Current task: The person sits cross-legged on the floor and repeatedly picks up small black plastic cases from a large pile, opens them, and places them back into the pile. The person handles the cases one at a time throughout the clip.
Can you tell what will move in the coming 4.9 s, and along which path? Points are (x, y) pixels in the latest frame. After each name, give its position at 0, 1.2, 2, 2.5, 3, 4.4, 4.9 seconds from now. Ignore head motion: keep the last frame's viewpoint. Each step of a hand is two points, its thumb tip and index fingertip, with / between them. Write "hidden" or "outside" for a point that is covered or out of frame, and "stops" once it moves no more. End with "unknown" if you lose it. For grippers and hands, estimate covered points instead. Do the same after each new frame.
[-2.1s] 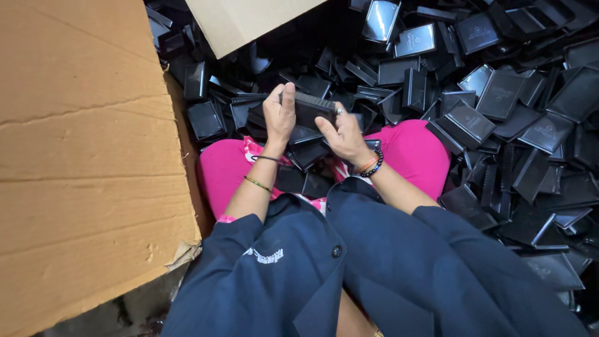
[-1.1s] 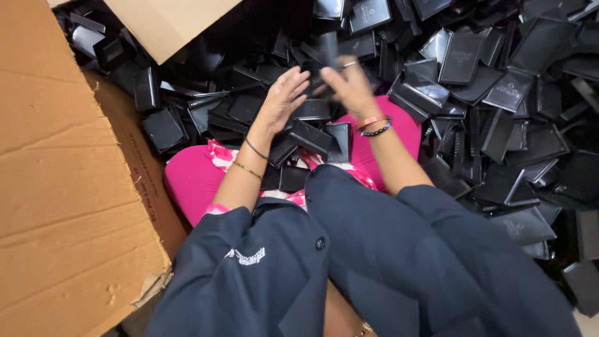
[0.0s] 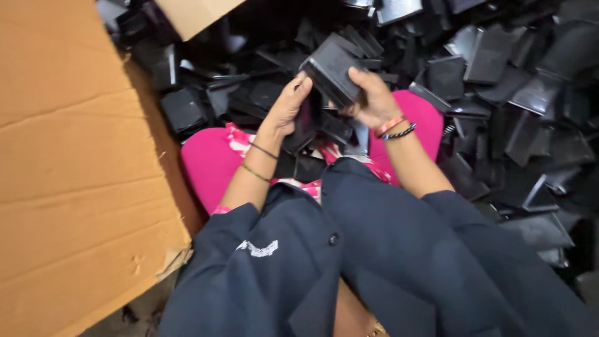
black plastic case tray: (305, 105) (290, 104) (291, 121) (288, 94) (286, 113) hidden hidden
black case with comb edge: (334, 70) (302, 88) (296, 89) (302, 73) (286, 88) hidden hidden
black case with printed logo: hidden hidden hidden hidden hidden (410, 52) (366, 66)
left hand: (308, 80)/(319, 70) (297, 88)/(302, 75) (290, 81)/(304, 82) (290, 88)/(294, 82) (284, 82)/(299, 86) unknown
right hand: (358, 75)/(345, 75) (313, 102)/(314, 74) (312, 111)/(319, 80) (318, 92)/(316, 66) (303, 124)/(306, 87) (396, 66)/(397, 58) (387, 63)/(381, 45)

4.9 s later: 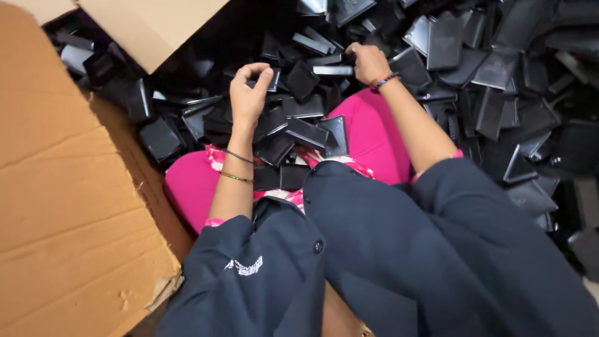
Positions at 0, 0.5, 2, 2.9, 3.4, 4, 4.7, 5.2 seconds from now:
black case with printed logo: (334, 70) (279, 74) hidden hidden hidden hidden hidden hidden
black plastic case tray: hidden hidden hidden (369, 64) (321, 68) (279, 80) (187, 26) hidden
glossy black case lid: (410, 67) (410, 67) (410, 67) (405, 82) (347, 60) (294, 85) hidden hidden
left hand: (268, 71)/(266, 68) (270, 68)/(276, 71) (239, 9)/(232, 11) (362, 72)/(367, 71) (307, 65)/(321, 61) (256, 70)/(273, 51) (228, 21)/(209, 13) (290, 71)/(276, 47)
right hand: (353, 64)/(344, 48) (291, 81)/(296, 57) (372, 64)/(372, 58) (403, 88)/(417, 62) (354, 77)/(357, 62) (291, 102)/(294, 74) (323, 89)/(323, 76) (349, 79)/(354, 67)

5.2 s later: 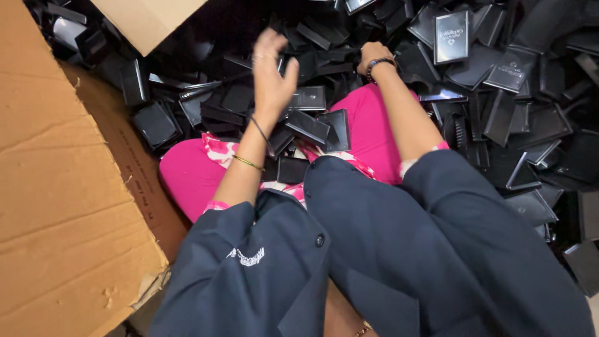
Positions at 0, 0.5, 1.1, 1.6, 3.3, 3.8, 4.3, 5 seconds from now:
black plastic case tray: hidden (295, 54) (240, 101) (255, 91) hidden hidden hidden hidden
glossy black case lid: hidden hidden (300, 68) (280, 74) hidden hidden hidden hidden
left hand: (293, 57)/(281, 30) (321, 74)/(281, 23) (226, 84)/(217, 72) (259, 69)/(262, 75) (330, 5)/outside unknown
right hand: (356, 68)/(362, 56) (307, 60)/(304, 53) (301, 67)/(301, 62) (281, 97)/(288, 48) (371, 12)/(374, 26) (393, 0)/(370, 8) outside (365, 18)/(369, 8)

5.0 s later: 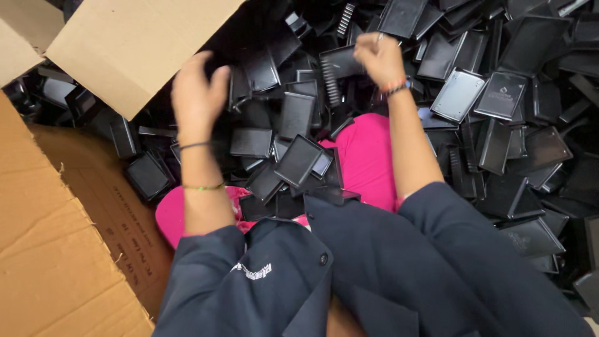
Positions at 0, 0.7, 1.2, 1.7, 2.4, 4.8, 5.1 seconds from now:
black case with comb edge: (342, 67) (295, 86) (236, 132) (227, 139) hidden hidden hidden
left hand: (226, 72)/(208, 57) (229, 82)/(226, 76) (220, 116)/(217, 99) (211, 119)/(212, 106) (378, 94)/(389, 79) (236, 116)/(221, 97) (226, 137)/(214, 115)
right hand: (349, 45)/(352, 34) (306, 105)/(304, 90) (293, 115)/(295, 91) (357, 17)/outside (440, 64)/(443, 62) (402, 92)/(406, 83) (502, 149)/(523, 132)

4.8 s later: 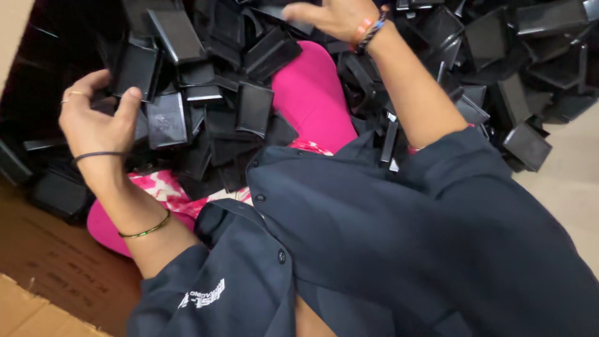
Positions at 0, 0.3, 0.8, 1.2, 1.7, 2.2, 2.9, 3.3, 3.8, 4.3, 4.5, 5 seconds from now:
black case with comb edge: hidden hidden (416, 11) (179, 105) (174, 109) (170, 119) (148, 96) (156, 111) (148, 141) hidden hidden hidden
black plastic case tray: hidden hidden hidden (155, 106) (146, 113) (175, 142) hidden hidden hidden (154, 184) (153, 184) (120, 125)
glossy black case lid: hidden hidden (125, 56) (125, 56) (125, 56) (125, 56) (125, 56) (125, 56) (125, 56) (125, 54) (126, 53) (137, 112)
left hand: (134, 94)/(105, 77) (126, 118)/(100, 97) (174, 124)/(156, 109) (151, 103)/(170, 88) (156, 124)/(155, 96) (170, 118)/(167, 101) (184, 127)/(177, 119) (169, 134)/(160, 129) (164, 157)/(146, 148) (96, 182)/(117, 164) (99, 176)/(118, 164) (128, 113)/(135, 104)
right hand: (308, 17)/(310, 6) (419, 46)/(432, 23) (410, 37)/(420, 5) (195, 127)/(161, 96) (192, 128)/(168, 95) (185, 140)/(167, 102) (186, 110)/(171, 104) (175, 114)/(159, 97) (153, 146)/(130, 125) unknown

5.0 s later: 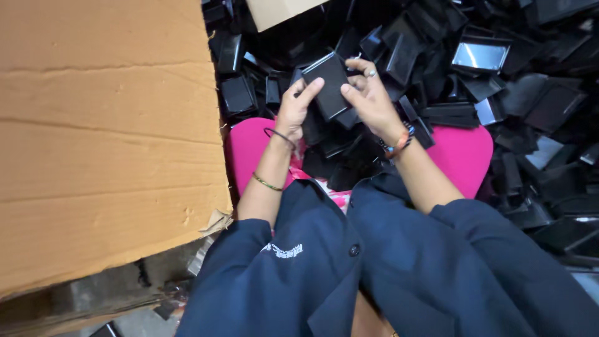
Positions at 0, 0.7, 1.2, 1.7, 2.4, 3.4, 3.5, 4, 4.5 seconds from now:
black plastic case tray: (304, 86) (313, 94) (304, 101) hidden hidden hidden hidden hidden hidden
glossy black case lid: (328, 86) (324, 97) (312, 103) hidden hidden hidden hidden hidden hidden
black case with comb edge: hidden hidden hidden hidden (375, 93) (325, 89) (319, 98) (314, 112) hidden
left hand: (318, 83)/(323, 81) (309, 82)/(320, 68) (316, 100)/(308, 76) (292, 109)/(292, 99) (340, 68)/(328, 50) (299, 69)/(323, 63) (283, 69)/(318, 67) (273, 85)/(292, 92) (267, 87)/(272, 86)
right hand: (340, 91)/(346, 63) (325, 125)/(334, 91) (327, 110)/(326, 89) unknown

